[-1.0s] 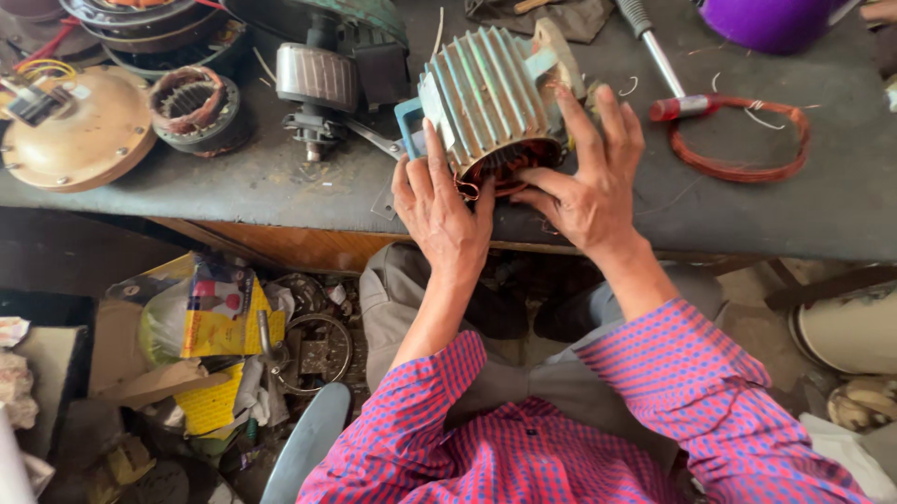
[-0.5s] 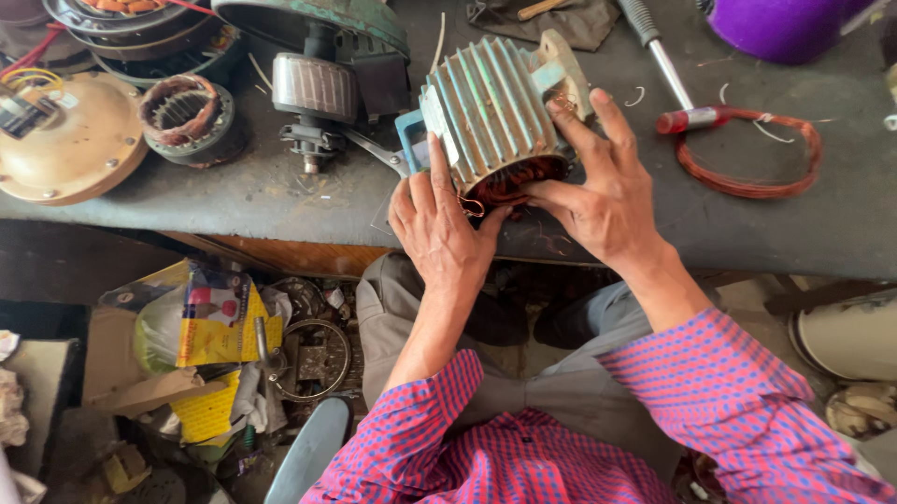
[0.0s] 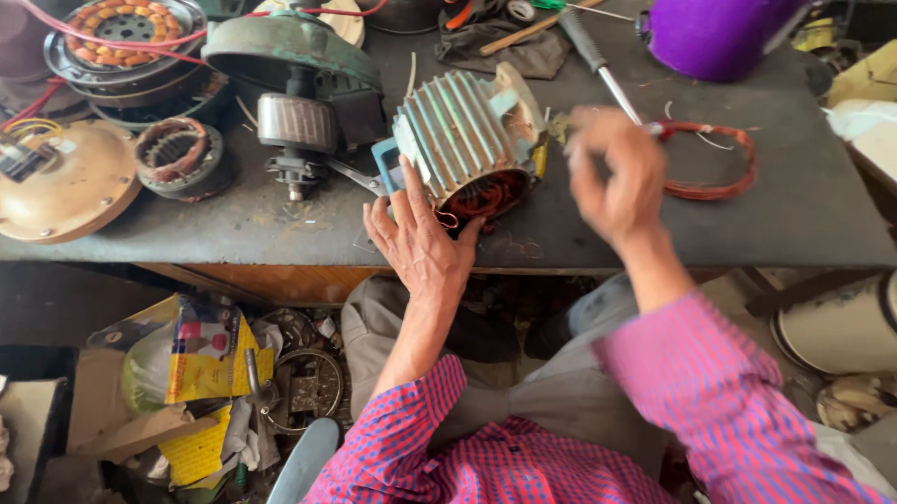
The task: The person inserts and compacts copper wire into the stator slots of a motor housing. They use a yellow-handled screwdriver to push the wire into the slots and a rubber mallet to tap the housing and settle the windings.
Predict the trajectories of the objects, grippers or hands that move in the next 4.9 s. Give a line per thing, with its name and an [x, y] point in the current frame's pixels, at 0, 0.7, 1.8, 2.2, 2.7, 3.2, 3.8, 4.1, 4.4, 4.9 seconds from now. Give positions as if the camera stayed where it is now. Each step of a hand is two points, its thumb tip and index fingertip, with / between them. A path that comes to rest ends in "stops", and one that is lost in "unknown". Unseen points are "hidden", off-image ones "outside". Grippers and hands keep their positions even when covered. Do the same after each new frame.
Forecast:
red-tipped mallet with metal shaft and grey grip: [614, 88] [637, 98] [564, 248] [500, 243] [482, 247] [481, 255] [487, 252] [490, 249] [503, 231] [507, 231]
left hand: [478, 223]/[400, 161] [476, 223]/[394, 160] [473, 226]/[389, 159] [477, 227]/[390, 160] [470, 231]/[390, 158] [468, 232]/[388, 159] [453, 222]/[391, 153] [455, 202]/[394, 149] [472, 215]/[398, 154] [464, 217]/[399, 153]
right hand: [575, 151]/[576, 150] [627, 91]/[644, 84] [541, 310]/[574, 259] [500, 314]/[515, 263] [486, 312]/[500, 260] [491, 310]/[500, 261] [506, 301]/[500, 258] [544, 292]/[504, 261] [565, 285]/[521, 245] [573, 284]/[528, 240]

